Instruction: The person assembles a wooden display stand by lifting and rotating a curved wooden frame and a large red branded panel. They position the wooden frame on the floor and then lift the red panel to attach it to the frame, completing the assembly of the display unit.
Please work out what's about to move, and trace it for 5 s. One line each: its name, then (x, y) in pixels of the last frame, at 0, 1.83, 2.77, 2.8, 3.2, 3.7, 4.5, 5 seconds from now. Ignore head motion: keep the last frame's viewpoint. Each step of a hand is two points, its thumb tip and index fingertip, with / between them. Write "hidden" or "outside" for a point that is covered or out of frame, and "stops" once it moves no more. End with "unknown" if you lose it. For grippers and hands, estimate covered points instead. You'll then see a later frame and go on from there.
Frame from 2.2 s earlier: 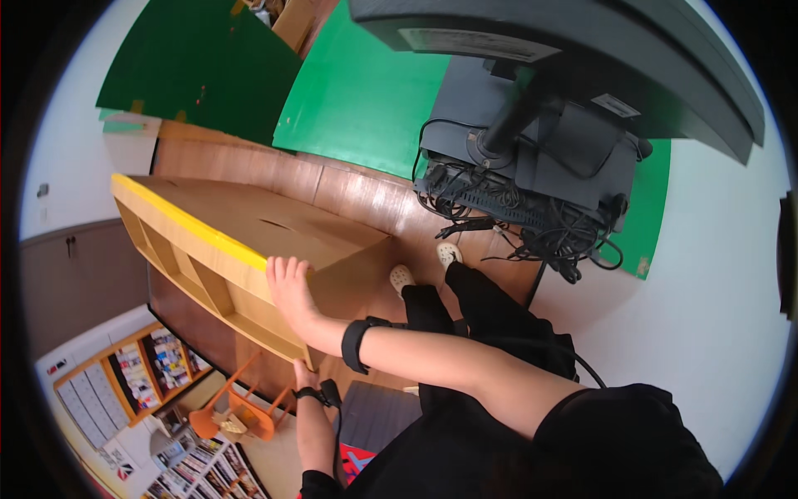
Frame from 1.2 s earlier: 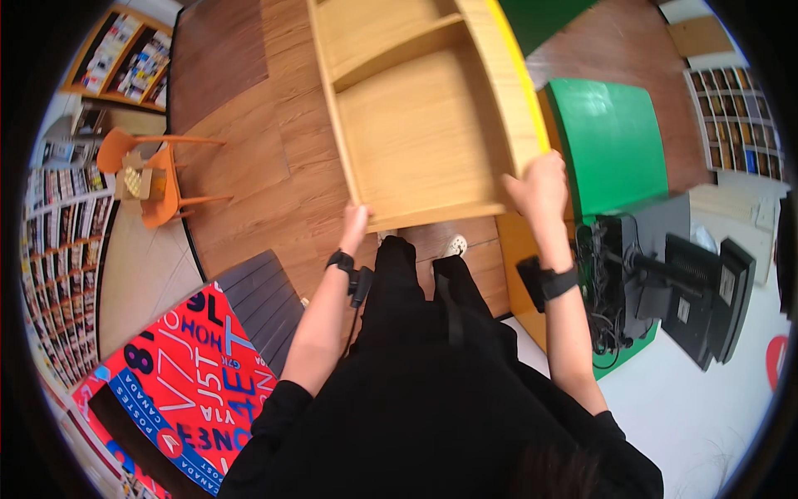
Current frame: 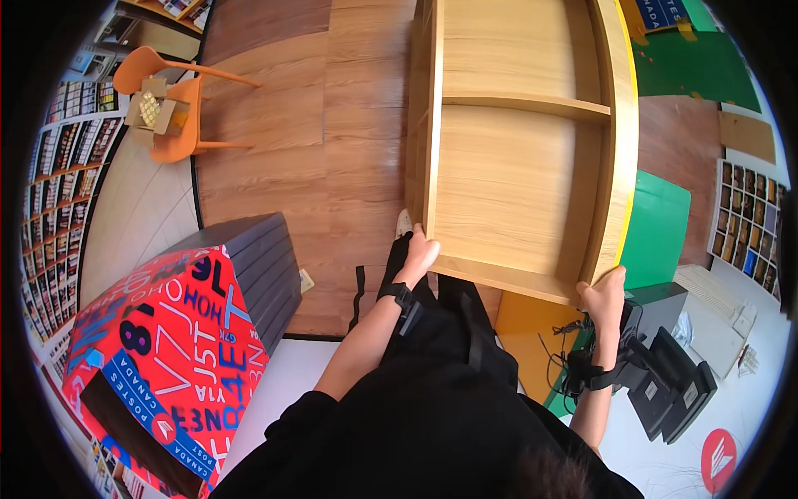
wooden display shelf with yellow trim: (524, 94) (510, 190) (568, 157) (569, 159) (573, 198) (570, 239) (532, 270) (555, 248)
left hand: (433, 243)/(426, 227) (409, 224)/(409, 226) (429, 253)/(430, 249) (434, 254)/(435, 250) (450, 273)/(451, 270) (457, 307)/(459, 308) (427, 325)/(433, 310) (415, 315)/(417, 315)
right hand: (587, 283)/(612, 273) (577, 272)/(600, 263) (592, 293)/(609, 286) (596, 292)/(613, 285) (601, 301)/(619, 296) (590, 338)/(610, 332) (550, 378)/(570, 378) (538, 382)/(569, 373)

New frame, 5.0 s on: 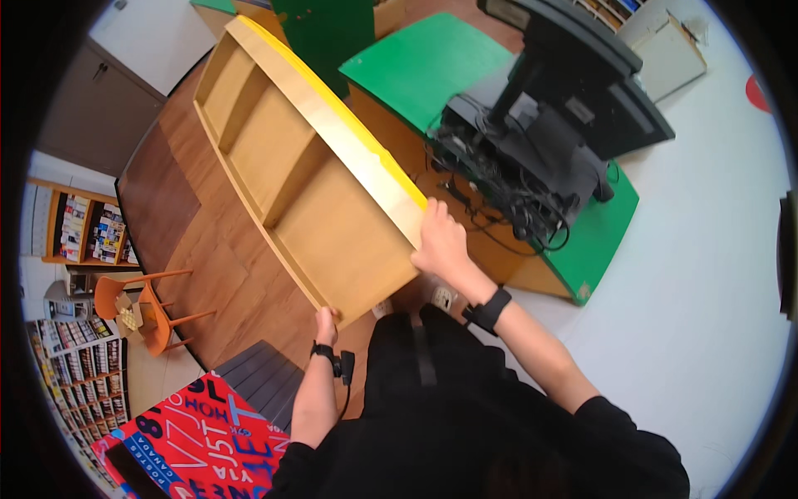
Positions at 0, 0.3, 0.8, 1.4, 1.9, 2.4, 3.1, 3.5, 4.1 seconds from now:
wooden display shelf with yellow trim: (297, 156) (303, 168) (325, 166) (323, 164) (324, 177) (311, 170) (318, 187) (333, 191) (307, 174)
left hand: (332, 308)/(335, 307) (331, 305)/(331, 308) (351, 303)/(350, 305) (341, 308)/(339, 311) (335, 313)/(337, 310) (346, 307)/(347, 305) (336, 317)/(335, 317) (338, 315)/(337, 313) (345, 320)/(345, 319)
right hand: (423, 244)/(434, 201) (430, 234)/(440, 204) (462, 225)/(472, 197) (438, 240)/(455, 201) (430, 251)/(447, 206) (450, 237)/(459, 213) (450, 262)/(459, 241) (450, 257)/(460, 235) (446, 272)/(464, 230)

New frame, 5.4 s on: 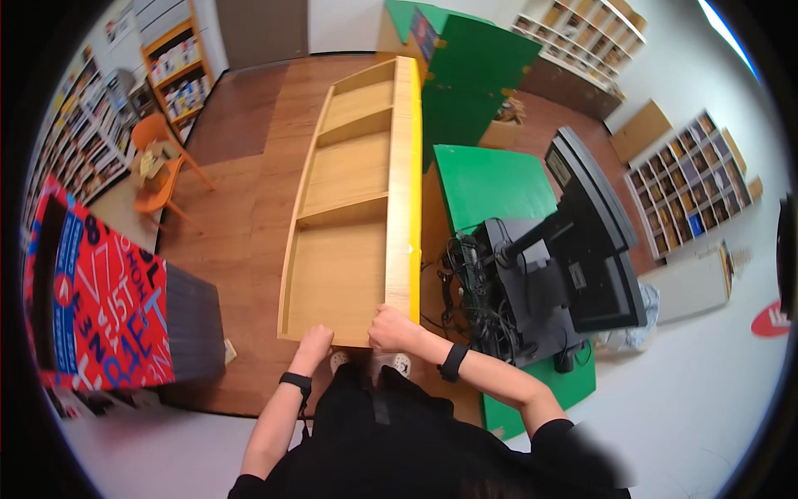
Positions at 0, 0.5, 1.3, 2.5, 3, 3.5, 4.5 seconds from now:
wooden display shelf with yellow trim: (359, 187) (378, 197) (378, 207) (396, 217) (393, 217) (394, 216) (380, 222)
left hand: (326, 345)/(327, 343) (377, 361)/(376, 358) (278, 368)/(279, 361) (239, 249)/(242, 251) (336, 212)/(332, 213) (333, 200)/(331, 200) (315, 198)/(319, 198)
right hand: (376, 342)/(387, 339) (435, 348)/(445, 343) (417, 349)/(427, 349) (470, 347)/(486, 335) (450, 355)/(472, 346) (428, 355)/(453, 351) (378, 354)/(403, 359)

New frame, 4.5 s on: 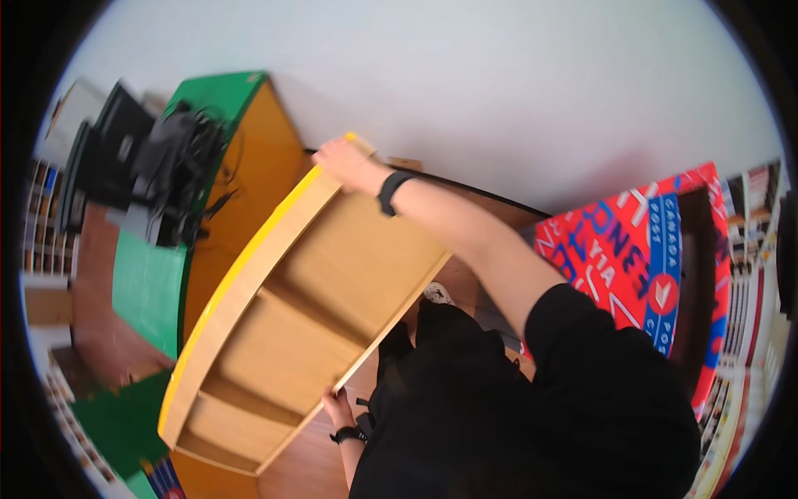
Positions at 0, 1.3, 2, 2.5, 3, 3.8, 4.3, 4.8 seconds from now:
wooden display shelf with yellow trim: (284, 331) hidden (297, 319) stops
orange plastic chair with cardboard box: (528, 476) (528, 476) (528, 476) (528, 476) (528, 476) (525, 466) (506, 473) (462, 497)
left hand: (340, 387)/(336, 385) (651, 265)/(658, 271) (641, 323)/(656, 309) (490, 416)/(498, 414) outside/(381, 498) outside outside outside
right hand: (343, 180)/(325, 161) (603, 370)/(605, 364) (547, 442)/(547, 439) (479, 485)/(476, 484) outside (534, 483)/(530, 479) (508, 481)/(503, 477) outside

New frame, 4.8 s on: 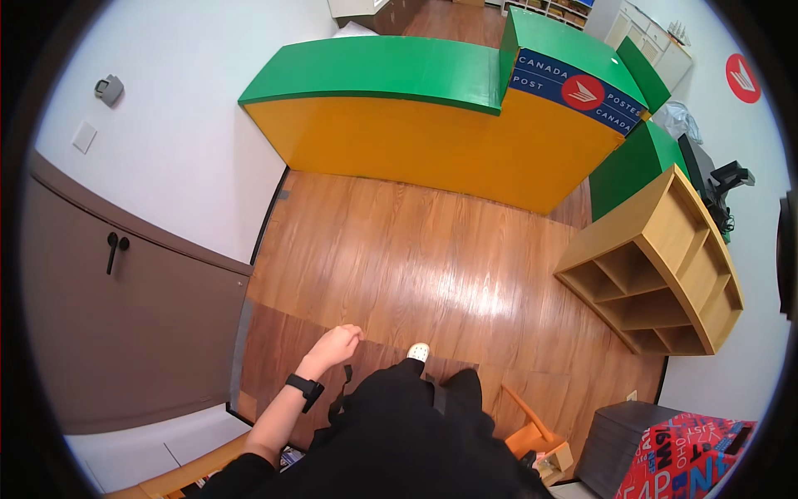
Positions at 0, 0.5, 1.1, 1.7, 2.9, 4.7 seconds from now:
orange plastic chair with cardboard box: (534, 443) (525, 390) (487, 353) (400, 274) (257, 208) hidden
left hand: (357, 338)/(359, 339) (387, 290)/(385, 292) (378, 169)/(378, 172) (390, 124)/(402, 125) (364, 147)/(367, 152) (444, 284)/(446, 283)
right hand: (538, 426)/(534, 420) (530, 385)/(528, 377) (463, 367)/(470, 361) (354, 284)/(358, 287) (238, 186)/(240, 190) (255, 292)/(256, 289)

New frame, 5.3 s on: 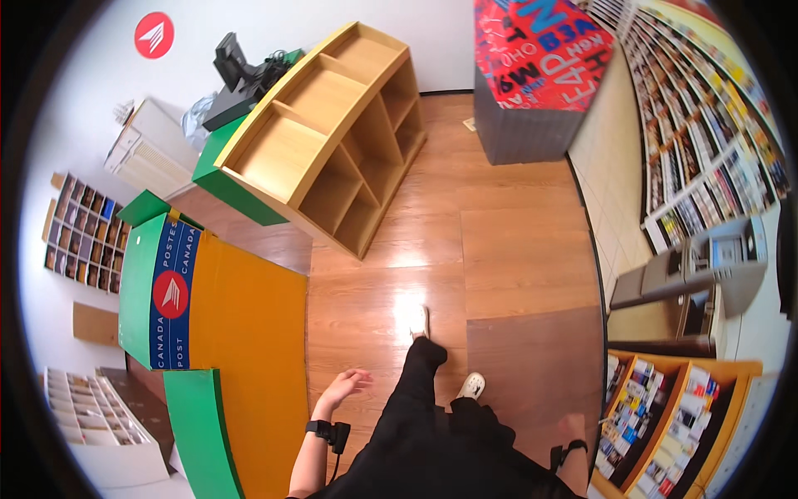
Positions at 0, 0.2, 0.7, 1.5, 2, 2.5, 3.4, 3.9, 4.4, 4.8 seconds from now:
wooden display shelf with yellow trim: (330, 135) (330, 135) (330, 135) (321, 137) (330, 143) (331, 136) (343, 164) (333, 120) (354, 110) (370, 101)
left hand: (361, 375)/(370, 375) (336, 335)/(344, 337) (310, 221)/(315, 220) (312, 195)/(327, 206) (317, 201)/(318, 204) (315, 209)/(315, 215) (303, 100)/(296, 101) (298, 83)/(294, 77) (315, 74)/(314, 67) (332, 66)/(332, 59)
right hand: (565, 416)/(563, 418) (558, 330)/(557, 330) (532, 291)/(528, 297) (437, 72)/(441, 78) (411, 71)/(414, 79) (407, 75)/(406, 76) (413, 73)/(414, 75) (403, 74)/(402, 79) (427, 84)/(427, 88) (447, 91)/(446, 94)

